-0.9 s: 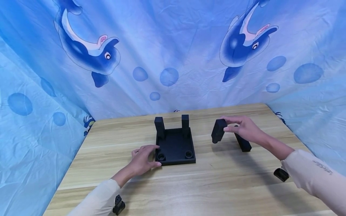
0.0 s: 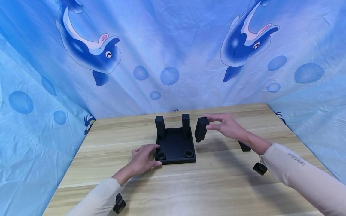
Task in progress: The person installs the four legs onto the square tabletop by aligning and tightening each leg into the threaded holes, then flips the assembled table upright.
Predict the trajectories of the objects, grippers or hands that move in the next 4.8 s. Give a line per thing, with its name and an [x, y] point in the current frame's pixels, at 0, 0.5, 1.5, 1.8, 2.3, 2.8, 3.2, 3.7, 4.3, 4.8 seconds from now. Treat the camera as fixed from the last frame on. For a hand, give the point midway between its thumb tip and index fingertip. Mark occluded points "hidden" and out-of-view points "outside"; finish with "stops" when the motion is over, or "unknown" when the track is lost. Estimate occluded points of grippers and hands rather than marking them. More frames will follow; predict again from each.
black table leg: [201, 130] [194, 132] [171, 140] [165, 142] [160, 145] [159, 147] stops
right hand: [201, 121] [193, 124] [169, 132] [161, 135] [156, 138] [155, 140] [153, 140] [153, 147] [148, 145] [150, 146]

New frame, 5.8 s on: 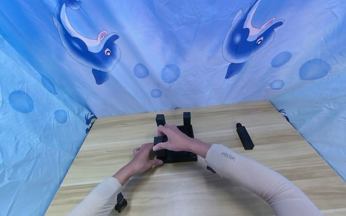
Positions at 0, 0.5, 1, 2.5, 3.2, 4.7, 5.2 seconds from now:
right hand: [154, 145] [150, 143] [153, 147] [154, 141] [155, 145] [153, 144] [173, 142]

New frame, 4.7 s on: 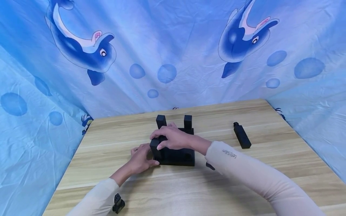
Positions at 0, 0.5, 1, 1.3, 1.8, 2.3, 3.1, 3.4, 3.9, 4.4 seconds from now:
black table leg: [242, 136] [242, 136] [242, 136] [242, 136] [242, 136] [242, 136] [242, 136] [242, 135] [240, 135] [234, 130]
right hand: [150, 145] [170, 142] [194, 139] [201, 138] [223, 137] [240, 137] [244, 144] [244, 144] [240, 141] [231, 131]

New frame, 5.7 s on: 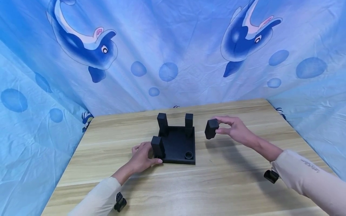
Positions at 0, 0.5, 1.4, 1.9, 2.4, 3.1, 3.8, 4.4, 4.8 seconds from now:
black table leg: [211, 129] [197, 139] [189, 147] [189, 148] [188, 147] [186, 148] [188, 149] stops
right hand: [210, 126] [196, 134] [186, 143] [182, 143] [181, 146] [181, 144] [182, 143] [184, 144] [184, 146]

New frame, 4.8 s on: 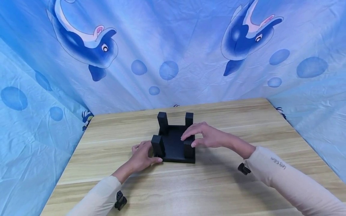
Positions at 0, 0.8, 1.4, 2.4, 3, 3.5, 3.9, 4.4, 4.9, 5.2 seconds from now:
left hand: [158, 153] [157, 152] [158, 152] [158, 152] [158, 153] [154, 152] [150, 146] [152, 149] [152, 147] [152, 144]
right hand: [183, 144] [185, 145] [184, 144] [185, 145] [185, 145] [190, 138] [194, 141] stops

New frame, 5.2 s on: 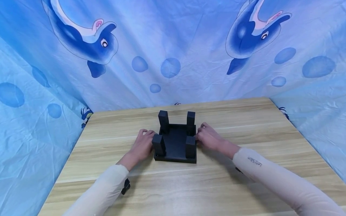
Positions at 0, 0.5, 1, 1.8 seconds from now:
black square tabletop: [177, 143] [179, 144] [181, 142] [181, 133]
black table leg: [159, 145] [160, 144] [159, 129] [160, 108]
black table leg: [191, 147] [195, 142] [197, 125] [195, 103]
left hand: [152, 144] [148, 145] [152, 144] [152, 137]
right hand: [195, 143] [199, 142] [202, 137] [205, 133]

